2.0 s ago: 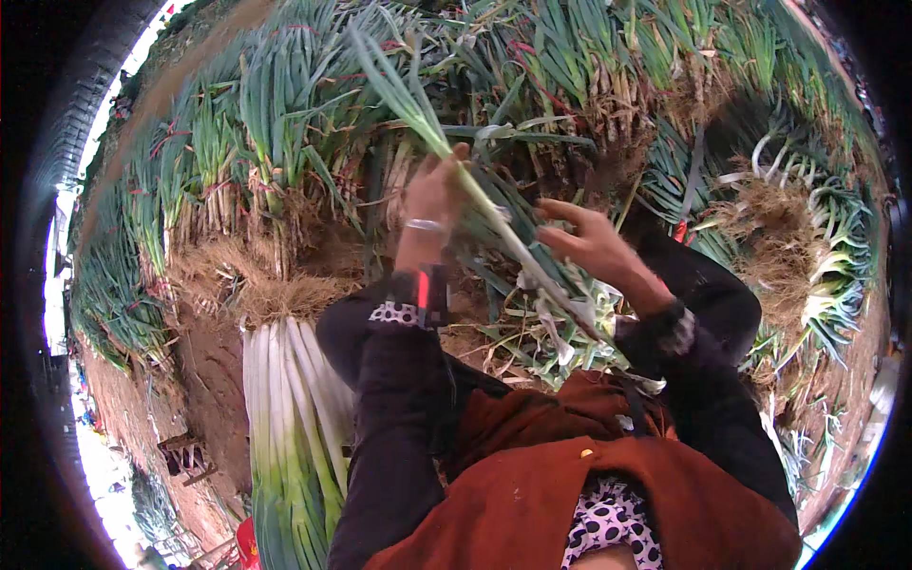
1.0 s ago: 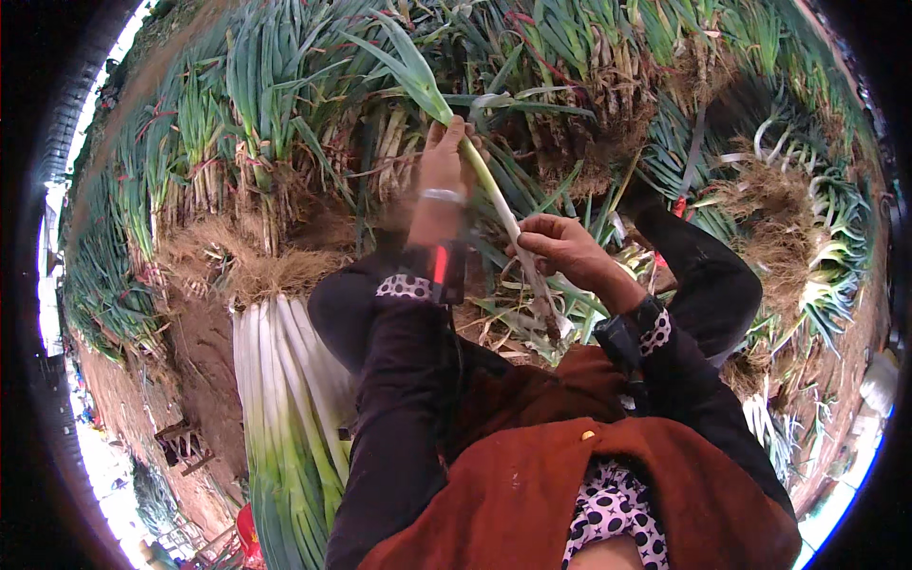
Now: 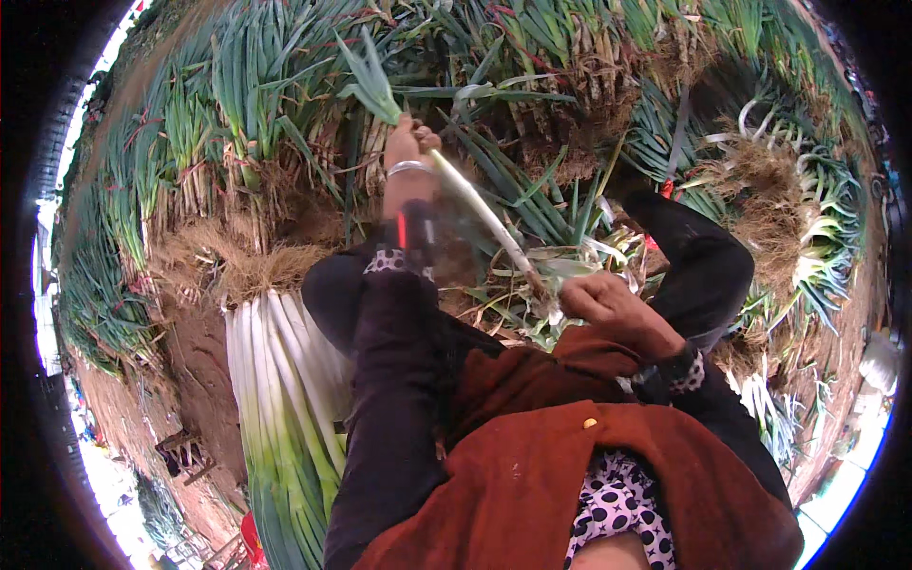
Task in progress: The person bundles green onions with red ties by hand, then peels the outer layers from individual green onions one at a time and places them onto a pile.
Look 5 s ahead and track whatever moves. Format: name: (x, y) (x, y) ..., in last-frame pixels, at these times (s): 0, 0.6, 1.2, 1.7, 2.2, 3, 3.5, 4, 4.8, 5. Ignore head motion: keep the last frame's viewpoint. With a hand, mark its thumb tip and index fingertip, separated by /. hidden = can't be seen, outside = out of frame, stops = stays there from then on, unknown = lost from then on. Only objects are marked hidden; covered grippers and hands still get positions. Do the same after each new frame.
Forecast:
green onion: (445, 168) (475, 143) (477, 148) (489, 156) (527, 173) (520, 163) (506, 152) (499, 145) (487, 154) (425, 139)
left hand: (407, 110)/(414, 119) (422, 76)/(398, 62) (403, 65)/(399, 50) (418, 69)/(430, 51) (489, 73)/(511, 55) (452, 67)/(488, 37) (432, 71)/(450, 89) (429, 66)/(434, 73) (478, 77)/(472, 93) (429, 60)/(421, 77)
right hand: (572, 290)/(583, 302) (549, 266)/(552, 265) (557, 270)/(555, 272) (576, 278)/(573, 279) (603, 235)/(585, 235) (580, 300)/(568, 323) (600, 288)/(581, 304) (597, 278)/(592, 289) (581, 243)/(570, 236) (601, 334)/(599, 331)

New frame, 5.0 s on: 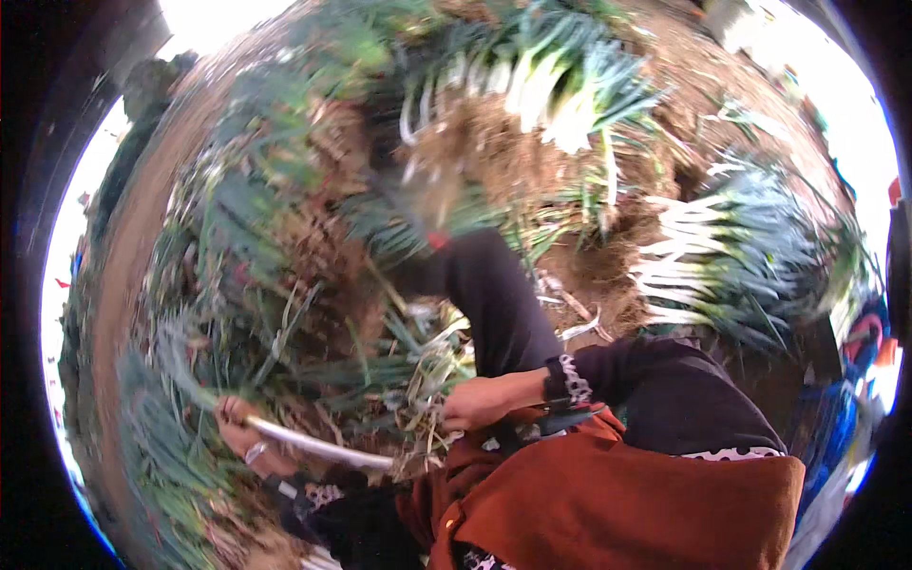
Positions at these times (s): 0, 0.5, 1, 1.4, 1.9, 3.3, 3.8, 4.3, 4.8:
green onion: (264, 426) (503, 179) hidden hidden hidden hidden hidden hidden hidden
green onion: hidden hidden hidden hidden hidden (335, 363) (309, 361) (312, 371) (298, 396)
left hand: (221, 389)/(228, 402) (551, 194)/(510, 130) (410, 238)/(419, 232) (294, 334)/(320, 324) (226, 412)/(230, 399) (374, 412)/(384, 412) (365, 407)/(382, 406) (288, 389)/(289, 380) (275, 372)/(269, 378)
right hand: (440, 428)/(449, 421) (512, 355)/(508, 350) (707, 159)/(705, 164) (360, 295)/(357, 281) (336, 320)/(340, 315) (335, 342)/(335, 355) (305, 344)/(303, 350) (302, 367)/(301, 360) (309, 408)/(293, 402)

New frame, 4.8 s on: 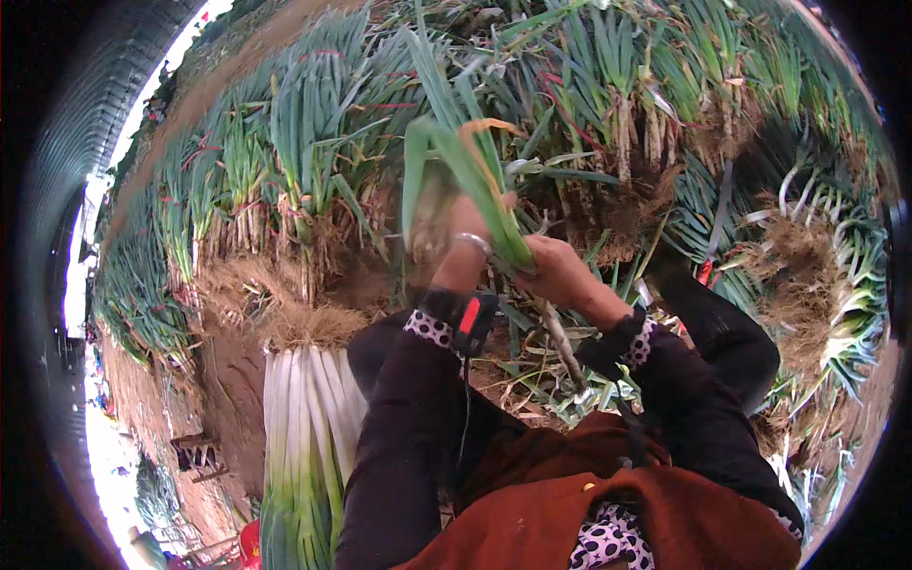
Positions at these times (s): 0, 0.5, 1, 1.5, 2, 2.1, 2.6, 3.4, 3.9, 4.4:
green onion: (510, 245) (382, 155) (432, 169) (413, 188) (398, 206) (404, 184) (519, 198) hidden hidden hidden
left hand: (509, 198)/(487, 190) (357, 130)/(366, 124) (379, 138)/(415, 112) (342, 141)/(368, 113) (357, 156)/(380, 158) (345, 150)/(368, 149) (486, 150)/(514, 159) (522, 219)/(530, 219) (454, 173)/(460, 177) (470, 226)/(476, 224)
right hand: (519, 274)/(513, 252) (587, 400)/(583, 375) (479, 215)/(479, 242) (522, 210)/(500, 224) (667, 400)/(653, 422) (681, 426)/(669, 440) (536, 345)/(532, 322) unknown

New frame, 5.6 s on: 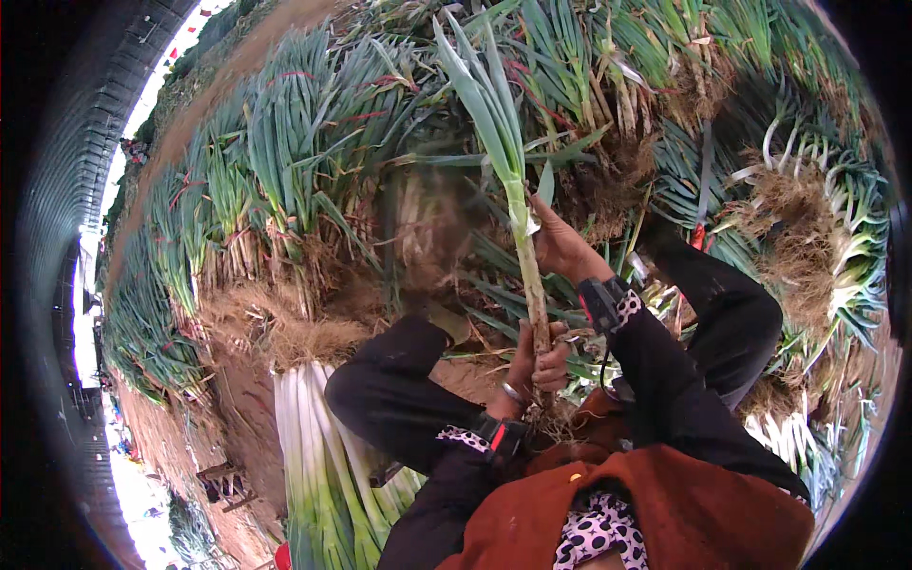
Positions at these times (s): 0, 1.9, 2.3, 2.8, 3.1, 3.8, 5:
thick green onion: (520, 221) (485, 207) (488, 210) (477, 213) (476, 222) (423, 212) (383, 220)
left hand: (523, 320)/(562, 326) (461, 178)/(463, 168) (453, 176)/(465, 165) (462, 188)/(453, 153) (470, 197)/(466, 160) (396, 179)/(438, 129) (310, 173)/(355, 133)
right hand: (536, 200)/(517, 210) (492, 207)/(486, 218) (494, 214)/(476, 217) (497, 216)/(489, 224) (498, 227)/(493, 232) (526, 224)/(520, 224) (612, 238)/(609, 245)

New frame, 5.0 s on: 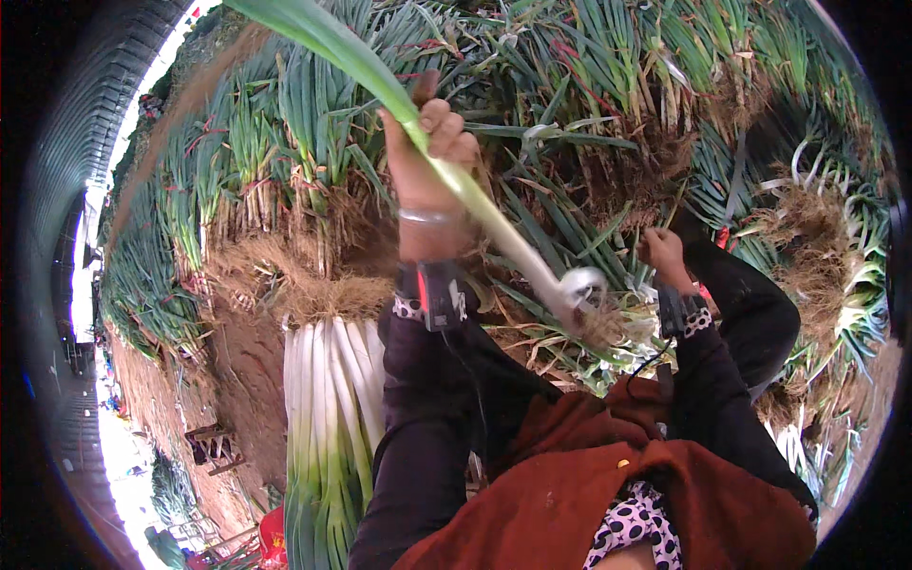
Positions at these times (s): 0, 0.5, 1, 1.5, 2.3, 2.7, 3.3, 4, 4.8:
thick green onion: (445, 168) (448, 155) (482, 146) (451, 129) (477, 138) (477, 143) (458, 144) (423, 156) (439, 166)
left hand: (369, 109)/(426, 74) (381, 101)/(425, 88) (434, 91)/(471, 69) (387, 87)/(417, 73) (448, 93)/(441, 86) (444, 95)/(441, 76) (385, 98)/(409, 83) (362, 111)/(377, 79) (390, 106)/(410, 72)
right hand: (641, 224)/(637, 230) (546, 264)/(521, 259) (559, 286)/(548, 284) (635, 290)/(633, 272) (533, 238)/(543, 215) (545, 228)/(529, 236) (597, 203)/(578, 222) (551, 294)/(538, 282) (555, 302)/(536, 303)

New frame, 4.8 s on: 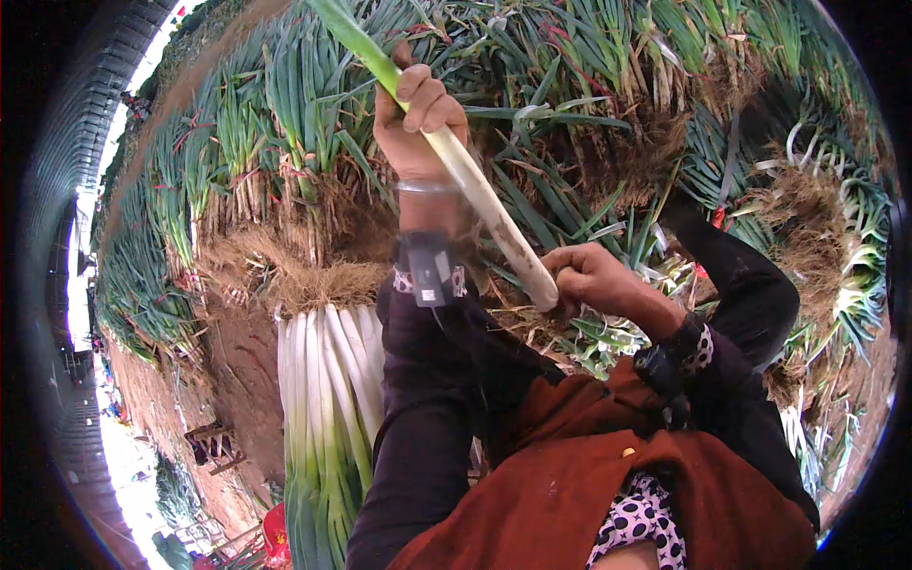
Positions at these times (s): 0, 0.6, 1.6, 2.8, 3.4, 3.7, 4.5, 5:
thick green onion: (439, 138) (451, 137) (462, 129) (509, 149) (504, 151) (522, 158) (831, 388) hidden
left hand: (389, 79)/(410, 44) (394, 87)/(410, 85) (422, 79)/(423, 72) (472, 89)/(505, 79) (472, 89)/(503, 88) (502, 105)/(507, 109) (503, 175)/(504, 178) (441, 102)/(452, 99)
right hand: (559, 279)/(539, 280) (558, 289)/(576, 269) (539, 298)/(552, 255) (551, 210)/(555, 201) (555, 193)/(554, 185) (545, 246)/(549, 212) (825, 377)/(819, 371) (813, 243)/(812, 230)

